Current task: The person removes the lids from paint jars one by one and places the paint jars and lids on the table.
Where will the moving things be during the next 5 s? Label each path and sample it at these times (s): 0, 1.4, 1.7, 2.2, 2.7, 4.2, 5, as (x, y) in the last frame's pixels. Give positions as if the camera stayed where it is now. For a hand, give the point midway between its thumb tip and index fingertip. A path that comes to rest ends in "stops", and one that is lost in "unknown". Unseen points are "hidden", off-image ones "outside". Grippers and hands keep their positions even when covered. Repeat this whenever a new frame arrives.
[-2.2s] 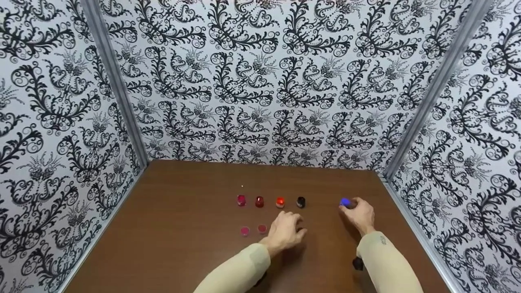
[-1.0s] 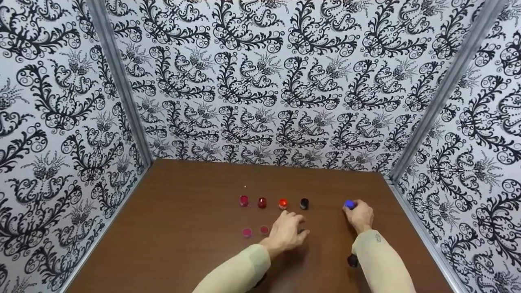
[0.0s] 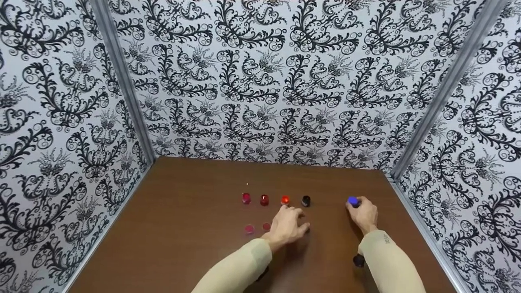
blue paint jar: (353, 204) (324, 200) (317, 201) (307, 207) (298, 208) (293, 209) (293, 202)
blue jar lid: (353, 200) (324, 196) (318, 197) (307, 202) (297, 205) (291, 205) (292, 198)
left hand: (307, 222) (307, 212) (302, 209) (302, 208) (301, 207) (296, 209) (295, 202)
right hand: (353, 204) (323, 201) (317, 202) (306, 207) (298, 212) (291, 212) (292, 204)

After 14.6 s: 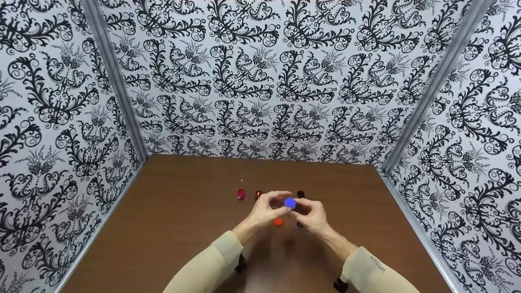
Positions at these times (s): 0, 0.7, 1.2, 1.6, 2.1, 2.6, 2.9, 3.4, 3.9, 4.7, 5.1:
blue paint jar: (291, 207) (295, 207) (297, 207) (297, 206) (301, 207) (301, 205) (307, 203) (315, 195) (319, 193) stops
blue jar lid: (290, 203) (293, 202) (295, 203) (296, 203) (299, 202) (298, 201) (296, 198) (297, 204) (305, 212) (320, 224) (319, 225)
left hand: (293, 204) (298, 206) (299, 206) (301, 206) (304, 206) (303, 204) (300, 201) (301, 208) (308, 215) (322, 229) (321, 229)
right hand: (289, 209) (295, 209) (296, 209) (296, 209) (299, 210) (299, 209) (305, 207) (315, 199) (319, 196) stops

